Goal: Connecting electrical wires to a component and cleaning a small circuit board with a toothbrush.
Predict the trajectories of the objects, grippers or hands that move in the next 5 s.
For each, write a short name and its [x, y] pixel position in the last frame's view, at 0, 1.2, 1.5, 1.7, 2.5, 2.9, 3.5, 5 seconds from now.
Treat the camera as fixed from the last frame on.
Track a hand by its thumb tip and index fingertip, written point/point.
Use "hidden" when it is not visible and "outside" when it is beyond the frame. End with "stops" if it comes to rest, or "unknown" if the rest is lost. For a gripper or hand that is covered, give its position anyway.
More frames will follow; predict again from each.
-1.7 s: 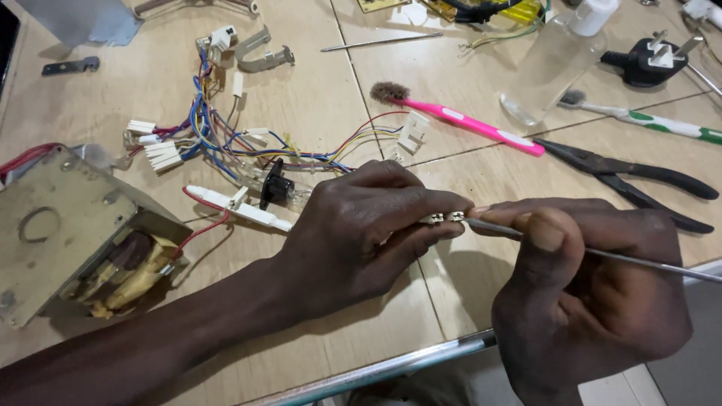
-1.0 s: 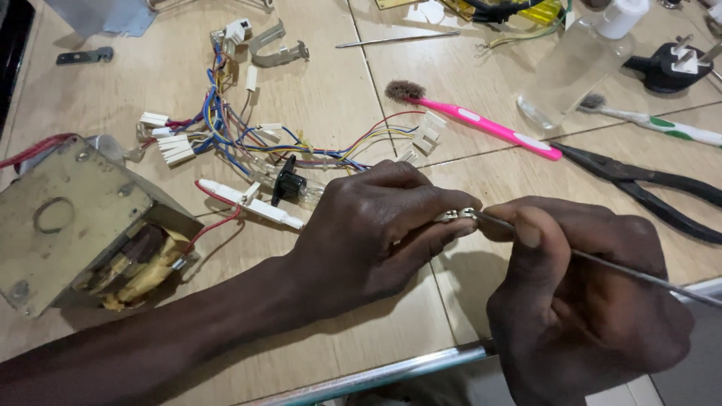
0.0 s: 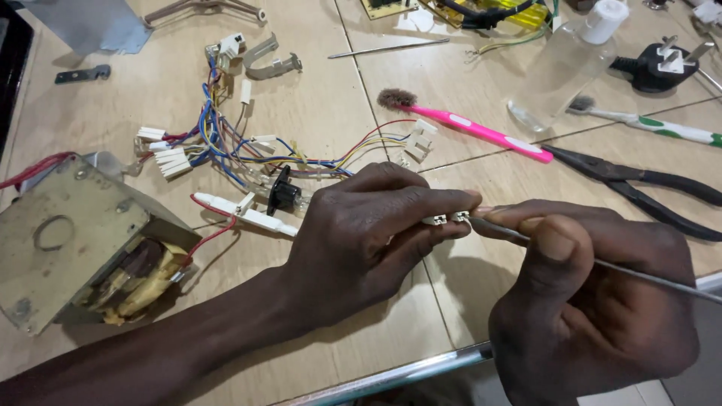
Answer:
thin metal rod with flat tip: [598, 263] [593, 271] [580, 258] [575, 229] [607, 222] [607, 243] [604, 250] [601, 257]
left hand: [459, 229]/[473, 194] [466, 229]/[472, 198] [461, 226]/[464, 197] [455, 223]/[460, 194] [471, 227]/[484, 206] stops
right hand: [570, 212]/[511, 211] [549, 224]/[515, 212] [541, 210]/[495, 217] [528, 177]/[485, 203] [687, 224]/[626, 219] [573, 205]/[524, 214] [564, 208]/[514, 205] [550, 203]/[506, 217]

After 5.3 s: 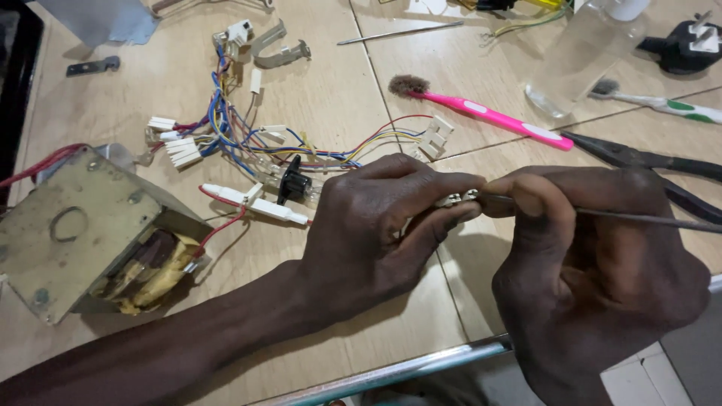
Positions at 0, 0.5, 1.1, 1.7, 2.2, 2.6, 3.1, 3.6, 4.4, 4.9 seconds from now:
thin metal rod with flat tip: [604, 214] [633, 230] [636, 242] [623, 239] [579, 215] [618, 236] [599, 220] [715, 200] [623, 238] [667, 208]
multicolored wiring harness with white connectors: [282, 148] [291, 145] [284, 146] [287, 149] [277, 151] [283, 148] [273, 147] [268, 146] stops
left hand: [474, 205]/[481, 182] [485, 212]/[491, 188] [486, 210]/[494, 183] [486, 207]/[492, 184] [463, 202]/[477, 182] [475, 197]/[489, 178] [472, 192]/[482, 177] [423, 198]/[487, 184] [429, 202]/[488, 186] [433, 202]/[486, 184]
right hand: [549, 166]/[522, 178] [600, 190]/[551, 186] [611, 194]/[544, 208] [595, 191]/[541, 196] [540, 172]/[499, 187] [684, 236]/[615, 222] [607, 240]/[582, 201] outside [698, 242]/[629, 236] [694, 240]/[617, 281]

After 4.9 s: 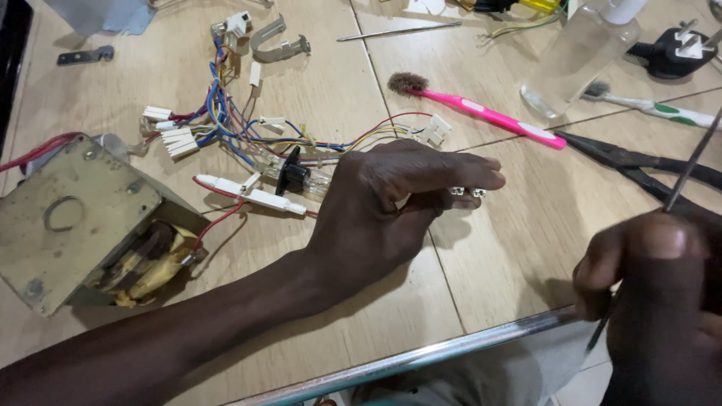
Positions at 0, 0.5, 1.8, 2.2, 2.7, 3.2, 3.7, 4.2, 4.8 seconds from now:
thin metal rod with flat tip: [668, 208] [647, 234] [618, 268] [607, 268] [615, 275] [601, 269] [592, 258] [593, 226] [705, 200]
multicolored wiring harness with white connectors: [282, 142] [288, 143] [291, 143] [290, 144] [296, 142] [293, 140] [292, 140] [294, 141] [298, 128]
left hand: [443, 198]/[498, 181] [455, 211]/[501, 187] [464, 215]/[496, 187] [454, 224]/[488, 207] [448, 226]/[491, 196] [442, 228]/[486, 196] [444, 216]/[478, 195] [444, 219]/[475, 202] [466, 176]/[495, 169]
right hand: [694, 238]/[618, 278] [686, 222]/[621, 215] [529, 206]/[564, 232] [520, 204]/[530, 224] [530, 207]/[541, 231] [520, 203]/[543, 230] [507, 206]/[528, 223] [493, 186]/[505, 224] [672, 172]/[673, 176]

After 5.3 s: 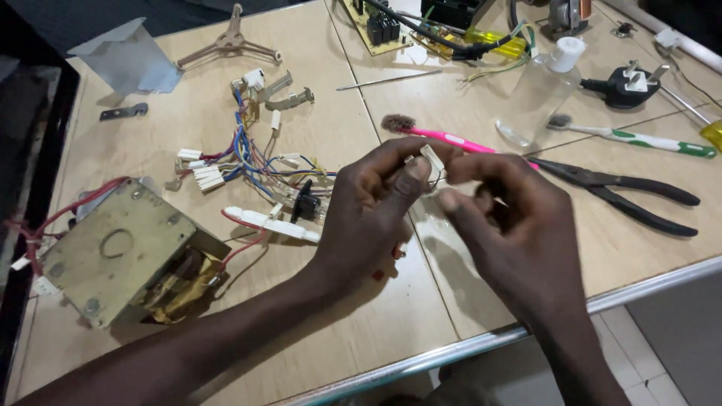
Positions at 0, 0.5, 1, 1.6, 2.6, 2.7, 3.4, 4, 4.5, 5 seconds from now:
thin metal rod with flat tip: [551, 175] [492, 141] [495, 147] [497, 155] hidden hidden [552, 241] [559, 241] [553, 232] [553, 194]
left hand: [427, 163]/[444, 155] [399, 157]/[420, 140] [413, 173]/[421, 180] [418, 167]/[424, 183] [401, 161]/[417, 172] [401, 161]/[415, 177] [412, 172]/[433, 185] [428, 187]/[448, 199] [422, 182]/[439, 196] [424, 184]/[438, 196]
right hand: [452, 194]/[455, 180] [440, 160]/[432, 165] [426, 182]/[446, 206] [446, 179]/[470, 210] [516, 135]/[468, 153] [586, 158]/[512, 164] [511, 212]/[488, 201] [504, 208]/[479, 210] [493, 196]/[468, 202] [506, 169]/[478, 188]

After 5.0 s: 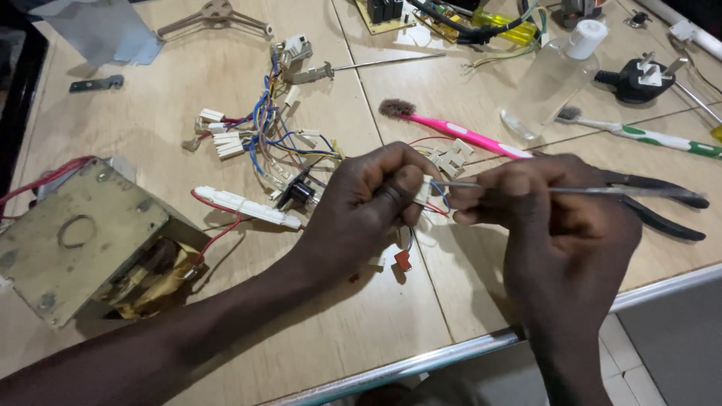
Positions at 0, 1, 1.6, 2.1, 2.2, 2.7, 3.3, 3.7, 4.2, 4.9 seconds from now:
thin metal rod with flat tip: [570, 189] [577, 208] [606, 207] [579, 239] [580, 244] [579, 255] [579, 273] [565, 190] [548, 207] [580, 197]
multicolored wiring harness with white connectors: [296, 152] [300, 152] [297, 154] [298, 155] [301, 156] [306, 157] [313, 153] [301, 156] [289, 157] [296, 157]
left hand: [423, 173]/[437, 187] [441, 191]/[446, 173] [433, 170]/[444, 161] [432, 174]/[439, 174] [434, 177]/[440, 175] [440, 182]/[450, 182] [442, 178]/[452, 178] [438, 169]/[446, 175] [429, 171]/[412, 199] [435, 166]/[435, 170]
right hand: [519, 158]/[483, 179] [539, 171]/[500, 194] [640, 175]/[575, 210] [535, 197]/[549, 208] [532, 197]/[537, 205] [524, 200]/[503, 221] [531, 217]/[531, 237] [521, 160]/[513, 177] [486, 173]/[506, 204] [556, 160]/[535, 183]

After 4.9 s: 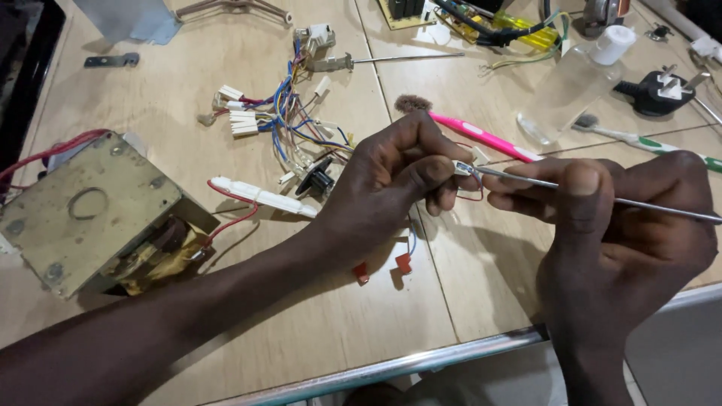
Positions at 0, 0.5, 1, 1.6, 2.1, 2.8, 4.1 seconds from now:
thin metal rod with flat tip: [604, 198] [606, 207] [606, 212] [624, 202] [615, 206] [604, 231] [582, 227]
left hand: [454, 160]/[454, 164] [460, 172]/[465, 163] [461, 176]/[467, 164] [469, 183]/[470, 164] [469, 165]/[475, 186] [457, 158]/[466, 187] [450, 153]/[449, 185]
right hand: [583, 159]/[555, 183] [564, 168]/[543, 184] [575, 174]/[544, 203] [557, 163]/[534, 188] [558, 173]/[556, 191] [571, 199]/[580, 277] [512, 189]/[511, 219]

